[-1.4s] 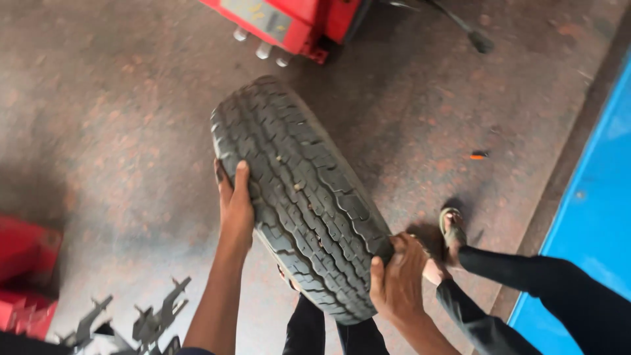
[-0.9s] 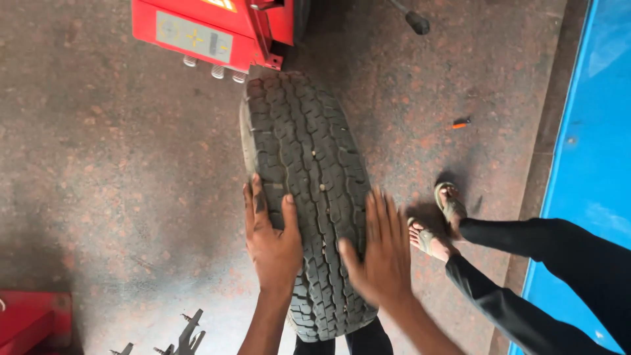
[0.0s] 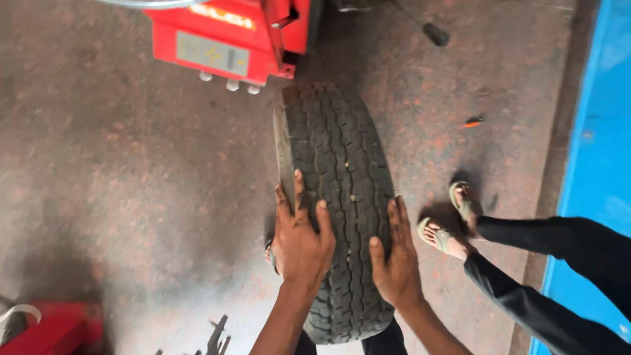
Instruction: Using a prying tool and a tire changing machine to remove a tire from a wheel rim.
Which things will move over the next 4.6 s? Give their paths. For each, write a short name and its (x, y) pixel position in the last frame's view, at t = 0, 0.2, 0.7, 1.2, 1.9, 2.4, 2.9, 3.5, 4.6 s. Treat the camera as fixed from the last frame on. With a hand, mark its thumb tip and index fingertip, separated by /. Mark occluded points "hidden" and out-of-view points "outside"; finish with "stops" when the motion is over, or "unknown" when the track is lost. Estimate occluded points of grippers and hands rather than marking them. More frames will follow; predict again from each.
black car tire on rim: (337, 209) (339, 218) (350, 212) (341, 168) (368, 83) (366, 92) outside outside outside
black bead breaker arm with blade and lever handle: (404, 10) (404, 10) (404, 10) (404, 10) (404, 10) outside outside outside outside
left hand: (321, 203)/(296, 170) (322, 222)/(304, 187) (331, 212)/(320, 177) (335, 124)/(297, 84) (406, 137)/(379, 79) (381, 169)/(381, 130) outside outside outside
right hand: (372, 235)/(394, 200) (368, 263)/(397, 228) (376, 225)/(407, 195) (385, 141)/(403, 123) (445, 13)/outside outside outside outside outside

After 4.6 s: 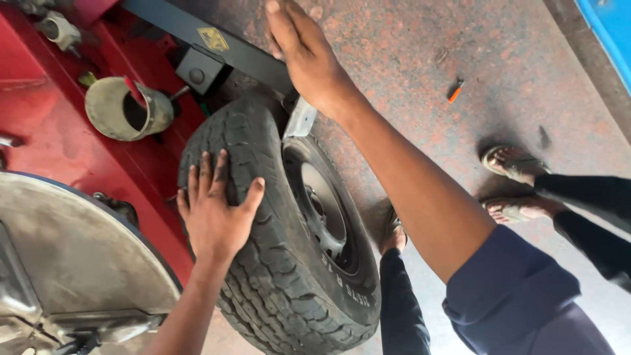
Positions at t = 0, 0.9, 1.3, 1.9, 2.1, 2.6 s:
black car tire on rim: (281, 232) (259, 235) (256, 235) (258, 237) (254, 237) (250, 244)
black bead breaker arm with blade and lever handle: (298, 94) (300, 88) (296, 88) (294, 98) (292, 100) (278, 109)
left hand: (261, 183)/(220, 152) (258, 181)/(217, 145) (257, 182)/(217, 146) (260, 186)/(220, 149) (256, 189)/(217, 152) (243, 184)/(203, 149)
right hand: (273, 10)/(278, 41) (280, 6)/(278, 40) (275, 11)/(275, 46) (287, 47)/(282, 78) (280, 64)/(272, 95) (252, 99)/(237, 84)

